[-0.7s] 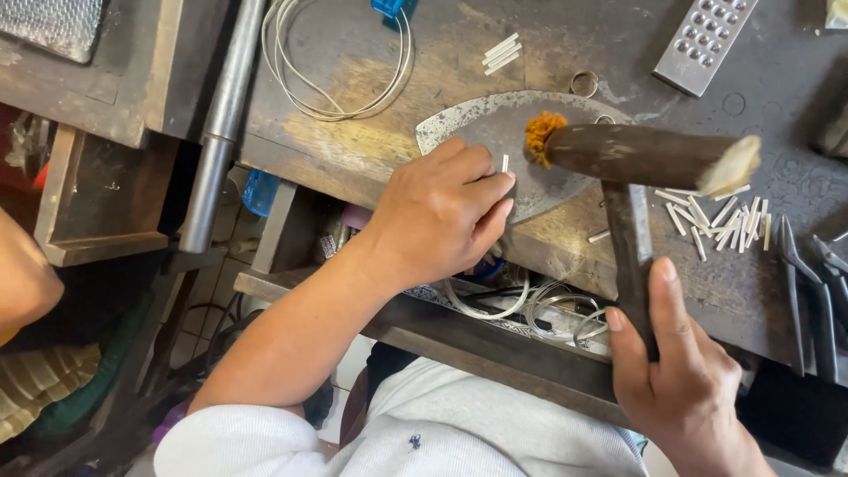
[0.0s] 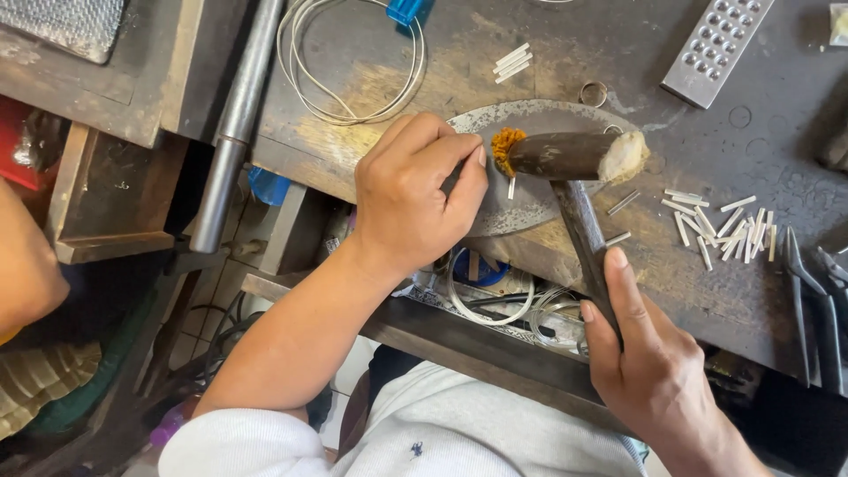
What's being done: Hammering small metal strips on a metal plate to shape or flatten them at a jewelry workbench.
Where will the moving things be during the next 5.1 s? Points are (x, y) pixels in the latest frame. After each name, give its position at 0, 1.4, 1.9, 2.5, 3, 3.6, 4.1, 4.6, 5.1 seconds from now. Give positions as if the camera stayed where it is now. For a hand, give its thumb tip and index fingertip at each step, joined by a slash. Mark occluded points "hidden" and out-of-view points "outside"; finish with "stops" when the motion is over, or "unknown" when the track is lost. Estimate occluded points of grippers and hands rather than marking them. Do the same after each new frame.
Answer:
hammer with orange band: (570, 186) (724, 153) (706, 175) (685, 198) (607, 192) (576, 210) (584, 240) (646, 224) (647, 227)
small silver metal strip: (511, 187) (510, 171) (506, 165) (502, 177) (516, 170) hidden hidden (539, 178) hidden
left hand: (469, 146)/(478, 155) (516, 231)/(516, 176) (520, 248)/(515, 171) (499, 166)/(498, 150) (469, 129)/(472, 144) (472, 124)/(473, 135) (493, 149)/(494, 128) (530, 229)/(533, 196) (537, 201)/(523, 198)
right hand: (592, 314)/(621, 259) (676, 299)/(740, 222) unknown

